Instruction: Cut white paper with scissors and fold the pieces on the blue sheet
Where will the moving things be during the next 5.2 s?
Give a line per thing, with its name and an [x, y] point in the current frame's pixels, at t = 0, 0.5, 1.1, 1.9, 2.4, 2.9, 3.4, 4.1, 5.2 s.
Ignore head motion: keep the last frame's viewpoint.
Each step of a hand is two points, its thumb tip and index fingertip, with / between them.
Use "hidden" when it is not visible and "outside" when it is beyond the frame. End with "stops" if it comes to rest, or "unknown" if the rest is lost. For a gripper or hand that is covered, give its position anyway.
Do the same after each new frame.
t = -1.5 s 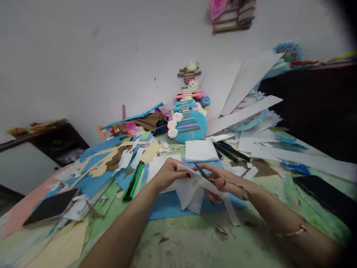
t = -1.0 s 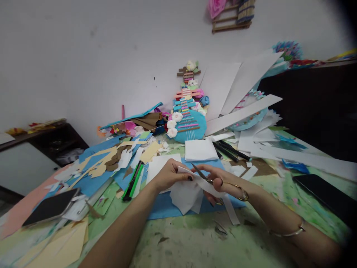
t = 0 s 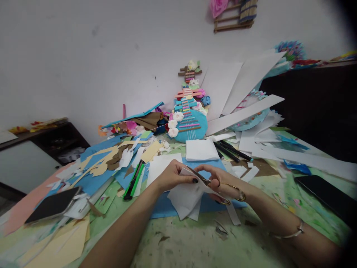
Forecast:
gold-handled scissors: [211, 185] [209, 185] [209, 184] [244, 150] [236, 154] [239, 152] [226, 154] [222, 167] [221, 174]
white paper sheet: [187, 196] [184, 200] [185, 203] [173, 193] [168, 172] [160, 172] [160, 172] [160, 172] hidden
white paper sheet: [201, 150] [201, 150] [201, 150] [201, 150] [201, 150] [207, 149] [211, 154] [201, 188] [185, 171]
left hand: [198, 181]/[199, 179] [200, 184]/[200, 183] [202, 188]/[203, 185] [179, 167]/[180, 162] [177, 158]/[178, 154] [204, 161]/[200, 157] [214, 158]/[207, 157] [207, 171]/[203, 152] [189, 153]/[185, 151]
right hand: [210, 182]/[193, 175] [211, 187]/[193, 175] [206, 197]/[194, 175] [232, 151]/[233, 143] [224, 151]/[227, 148] [231, 150]/[238, 154] [215, 152]/[214, 156] [209, 176]/[211, 173] [225, 174]/[210, 183]

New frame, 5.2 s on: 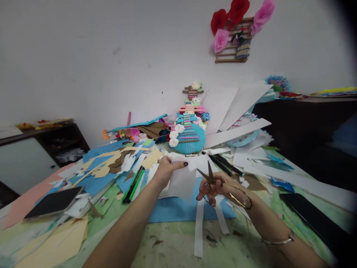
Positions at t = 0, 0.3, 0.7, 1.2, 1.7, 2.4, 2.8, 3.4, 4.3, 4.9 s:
white paper sheet: [183, 179] [185, 176] [188, 180] [190, 187] [191, 184] [193, 185] [195, 187] [195, 187] [194, 184] [194, 184]
left hand: [187, 163]/[184, 161] [186, 161]/[184, 159] [188, 166]/[182, 163] [192, 178]/[184, 173] [194, 176]/[197, 164] [195, 176]/[199, 169] [200, 178]/[199, 170] [201, 180]/[197, 168] [199, 176]/[195, 166] [198, 177]/[195, 165]
right hand: [215, 182]/[203, 190] [215, 187]/[207, 196] [223, 183]/[208, 189] [228, 188]/[195, 186] [225, 188]/[196, 183] [219, 187]/[200, 182] [217, 189]/[199, 181] [217, 193]/[204, 188] [224, 182]/[206, 185] [224, 182]/[206, 189]

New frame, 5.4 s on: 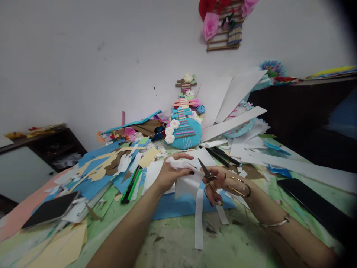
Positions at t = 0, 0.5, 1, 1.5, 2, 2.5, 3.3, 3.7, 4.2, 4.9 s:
left hand: [193, 172]/[190, 159] [191, 170]/[188, 157] [184, 165]/[185, 163] [188, 169]/[188, 165] [189, 169]/[188, 161] [188, 169]/[186, 162] [187, 169]/[185, 168] [189, 171]/[188, 170] [189, 173]/[186, 171] [179, 164]/[180, 163]
right hand: [217, 176]/[203, 183] [214, 179]/[204, 180] [214, 171]/[204, 180] [215, 171]/[199, 177] [209, 172]/[201, 177] [213, 178]/[202, 175] [210, 173]/[201, 178] [211, 174]/[199, 181] [209, 179]/[199, 178] [208, 178]/[203, 176]

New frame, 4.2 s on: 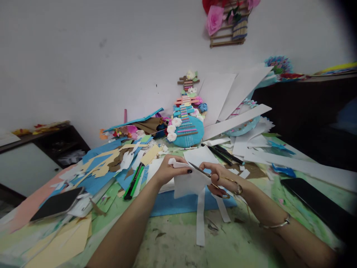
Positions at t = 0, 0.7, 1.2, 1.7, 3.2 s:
left hand: [191, 171]/[188, 169] [181, 162]/[182, 161] [187, 169]/[186, 166] [187, 171]/[188, 169] [189, 172]/[189, 174]
right hand: [211, 178]/[201, 176] [210, 176]/[205, 174] [216, 174]/[203, 175] [211, 175]/[200, 178] [207, 187]/[195, 174]

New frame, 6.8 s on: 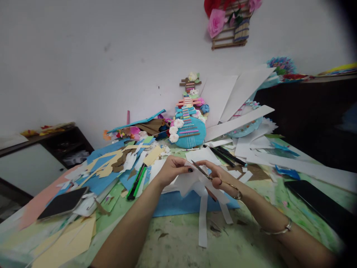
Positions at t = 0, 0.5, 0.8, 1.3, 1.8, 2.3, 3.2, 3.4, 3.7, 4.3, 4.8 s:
gold-handled scissors: [211, 179] [210, 179] [209, 179] [209, 179] [220, 159] [211, 167] [230, 164] [228, 161] [226, 161] [222, 164] [218, 160]
white paper sheet: [188, 182] [184, 184] [183, 185] [183, 184] [186, 179] [189, 176] [158, 169] stops
white paper sheet: [202, 156] [202, 156] [202, 156] [202, 156] [202, 156] [202, 156] [202, 156] [202, 156] [207, 160] [203, 171] [196, 183]
left hand: [194, 170]/[194, 170] [192, 170]/[192, 169] [193, 172]/[193, 170] [192, 171]/[192, 171] [192, 168]/[191, 166] [190, 162]/[189, 161] [183, 155]/[181, 154] [192, 155]/[189, 153] [198, 159]/[195, 150] [191, 155]/[189, 151] [182, 162]/[183, 158]
right hand: [211, 181]/[194, 167] [204, 186]/[195, 165] [206, 183]/[195, 165] [205, 191]/[196, 162] [211, 165]/[213, 147] [202, 172]/[206, 151] [231, 166]/[229, 161] [231, 165]/[229, 160] [228, 162]/[226, 158] [212, 159]/[212, 163] [208, 165]/[210, 160]

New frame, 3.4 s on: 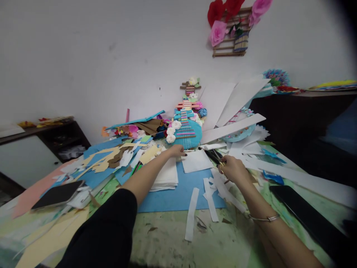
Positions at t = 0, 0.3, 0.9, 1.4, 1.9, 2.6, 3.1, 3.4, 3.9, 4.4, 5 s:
gold-handled scissors: [220, 164] [218, 163] [213, 165] [209, 162] [208, 164] [199, 173] [201, 170] [203, 167] [197, 200] [191, 180] [191, 181]
white paper sheet: [196, 161] [198, 161] [185, 166] [179, 175] [180, 172] [168, 200] [162, 183] [152, 172] [146, 159] [148, 142] [150, 151]
left hand: [186, 156]/[184, 154] [192, 160]/[190, 152] [185, 155]/[183, 152] [175, 162]/[177, 159] [180, 162]/[179, 159] [173, 169]/[175, 170] [177, 169]/[175, 166] [173, 164]/[170, 160] [169, 164]/[168, 163] [173, 161]/[174, 159] [171, 163]/[169, 163]
right hand: [222, 167]/[221, 163] [219, 165]/[218, 161] [204, 161]/[204, 165] [200, 166]/[202, 162] [196, 166]/[199, 165] [189, 180]/[189, 176] [194, 168]/[191, 172] [201, 167]/[194, 173] [199, 206]/[183, 203] [192, 184]/[185, 189] [194, 185]/[188, 181]

